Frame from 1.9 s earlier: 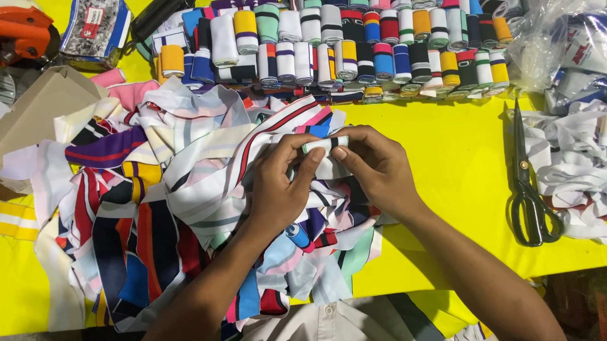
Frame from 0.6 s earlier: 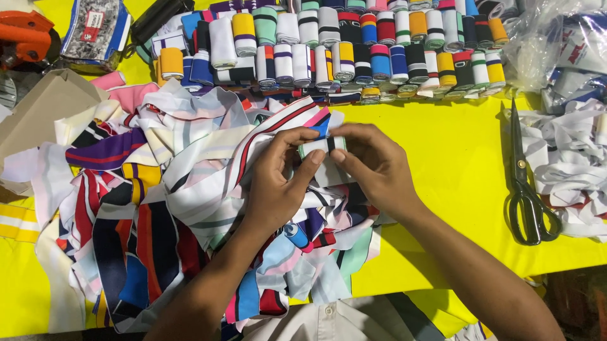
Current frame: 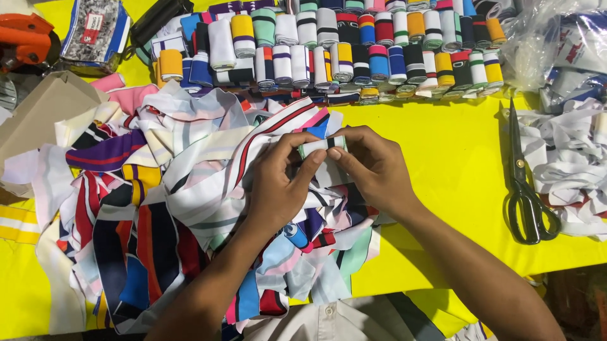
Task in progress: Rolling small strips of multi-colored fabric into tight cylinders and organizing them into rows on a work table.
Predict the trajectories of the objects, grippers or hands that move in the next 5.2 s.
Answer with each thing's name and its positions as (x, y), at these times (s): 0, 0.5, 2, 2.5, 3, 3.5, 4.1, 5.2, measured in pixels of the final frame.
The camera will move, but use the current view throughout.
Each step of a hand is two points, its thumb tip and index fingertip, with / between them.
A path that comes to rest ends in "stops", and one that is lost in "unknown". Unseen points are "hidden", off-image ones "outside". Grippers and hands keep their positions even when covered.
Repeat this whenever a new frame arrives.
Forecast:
white fabric roll with black stripe and green edge: (322, 147) (326, 147) (325, 147) (325, 149) (318, 155) (317, 164) (326, 156) (324, 154)
left hand: (318, 152)/(316, 142) (321, 154)/(321, 144) (315, 149)/(316, 141) (313, 154)/(318, 143) (321, 165)/(311, 118) (339, 181)/(323, 123) (317, 168)/(318, 148) (315, 160)/(318, 150)
right hand: (336, 155)/(330, 137) (337, 153)/(328, 133) (335, 157)/(330, 134) (336, 155)/(329, 136) (329, 163)/(326, 138) (333, 168)/(318, 146) (337, 165)/(330, 142) (338, 161)/(330, 144)

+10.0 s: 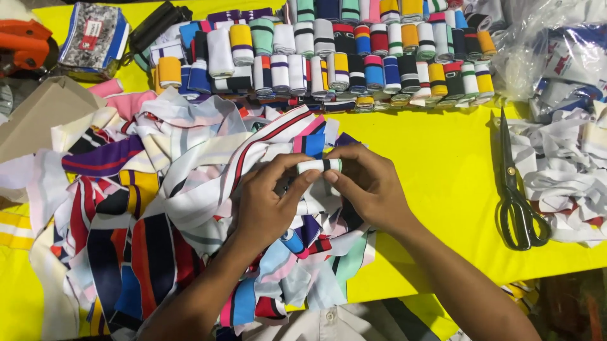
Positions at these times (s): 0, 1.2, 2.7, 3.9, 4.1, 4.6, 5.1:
right hand: (332, 177)/(326, 160) (333, 176)/(324, 157) (329, 175)/(321, 156) (329, 170)/(321, 148) (331, 171)/(322, 153) (331, 175)/(322, 156) (332, 173)/(326, 152)

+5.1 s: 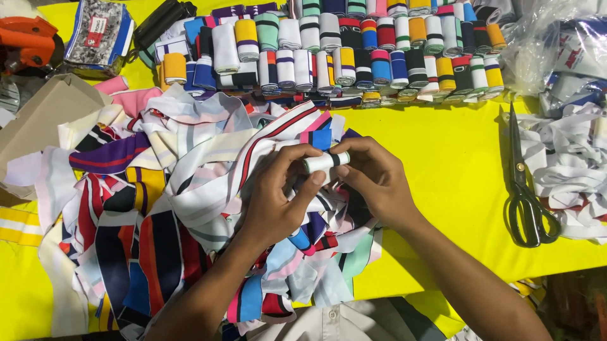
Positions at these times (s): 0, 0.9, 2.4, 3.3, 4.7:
white fabric roll with black stripe and green edge: (326, 162) (325, 160) (324, 156) hidden (440, 67)
left hand: (318, 173)/(318, 153) (318, 168)/(318, 156) (321, 165)/(317, 154) (411, 121)/(427, 86) (331, 193)/(337, 177)
right hand: (340, 169)/(333, 148) (335, 168)/(329, 146) (337, 165)/(337, 130) (446, 68)/(459, 52) (351, 159)/(349, 158)

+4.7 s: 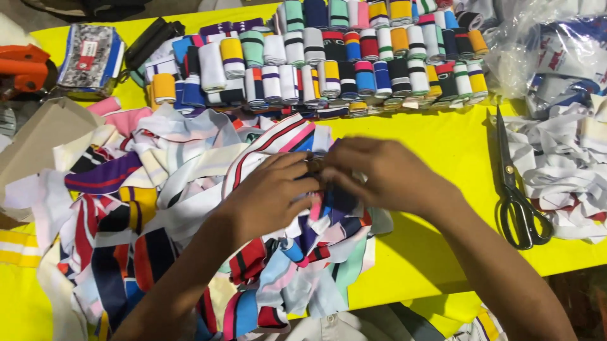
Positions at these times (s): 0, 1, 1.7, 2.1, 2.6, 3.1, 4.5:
white fabric strip with yellow and purple stripes: hidden (351, 173) (371, 154) (444, 163) (444, 175) (389, 195) (384, 153)
left hand: (313, 203)/(319, 187) (298, 186)/(311, 175) (315, 202)/(329, 204) (308, 186)/(322, 181) (327, 203)/(326, 173) (374, 185)/(387, 167) (363, 131)/(382, 100)
right hand: (327, 172)/(325, 170) (405, 149)/(397, 173) (404, 132)/(380, 140) (478, 113)/(467, 110) (526, 95)/(476, 111) (348, 168)/(338, 147) (382, 176)/(385, 177)

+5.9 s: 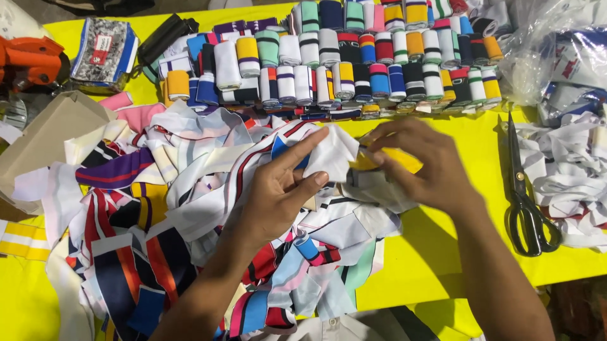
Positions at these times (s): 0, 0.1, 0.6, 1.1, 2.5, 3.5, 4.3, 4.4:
white fabric strip with yellow and purple stripes: (341, 159) (336, 158) (336, 164) (359, 162) (374, 157) (407, 145) (337, 192) (335, 193)
left hand: (325, 177)/(326, 132) (326, 176)/(323, 131) (325, 183)/(333, 143) (330, 179)/(338, 161) (360, 222)/(349, 214) (346, 233)/(362, 229) (335, 186)/(334, 166) (331, 180)/(331, 167)
right hand: (377, 157)/(370, 147) (363, 168)/(356, 165) (349, 182)/(343, 182) (371, 168)/(362, 170) (397, 139)/(407, 116) (454, 100)/(475, 74) (351, 176)/(338, 163) (350, 176)/(337, 165)

